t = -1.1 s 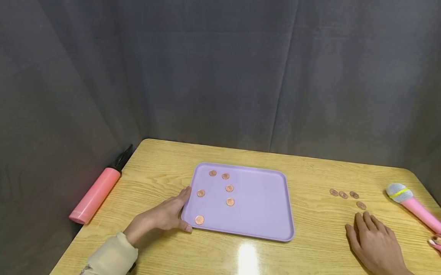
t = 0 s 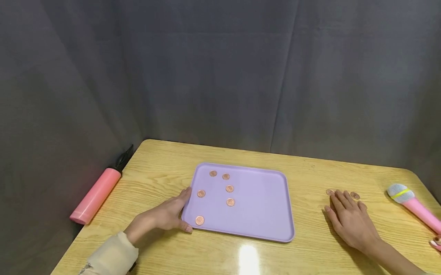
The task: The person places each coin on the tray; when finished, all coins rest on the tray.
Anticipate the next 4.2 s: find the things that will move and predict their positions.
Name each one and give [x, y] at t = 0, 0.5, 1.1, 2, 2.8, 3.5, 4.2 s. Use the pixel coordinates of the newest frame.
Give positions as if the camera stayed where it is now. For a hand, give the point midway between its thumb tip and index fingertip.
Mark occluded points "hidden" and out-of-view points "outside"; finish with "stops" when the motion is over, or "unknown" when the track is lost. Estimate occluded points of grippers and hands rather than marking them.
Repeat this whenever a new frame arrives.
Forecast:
copper coin: [329, 192] [316, 197] [318, 194] [235, 213] [229, 218] stops
right hand: [322, 196] [312, 196] [313, 191] [239, 205] [232, 208] [329, 181] [331, 201]

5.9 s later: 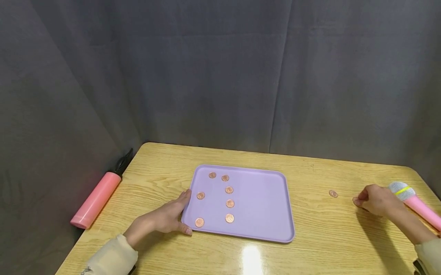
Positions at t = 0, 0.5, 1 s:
copper coin: [357, 201] [325, 177] [249, 175]
right hand: [351, 197] [320, 176] [254, 169]

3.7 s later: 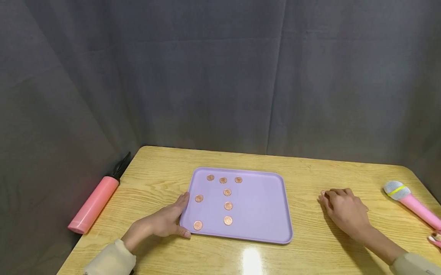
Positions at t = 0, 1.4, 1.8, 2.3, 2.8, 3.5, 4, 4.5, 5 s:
copper coin: [324, 194] [261, 180] [243, 188] stops
copper coin: hidden [363, 207] [363, 207] [363, 207] [363, 207] hidden hidden [349, 202] [345, 198]
right hand: [319, 193] [261, 175] [244, 182] [246, 184] [250, 179] [338, 199] [338, 207] [344, 199] [340, 194]

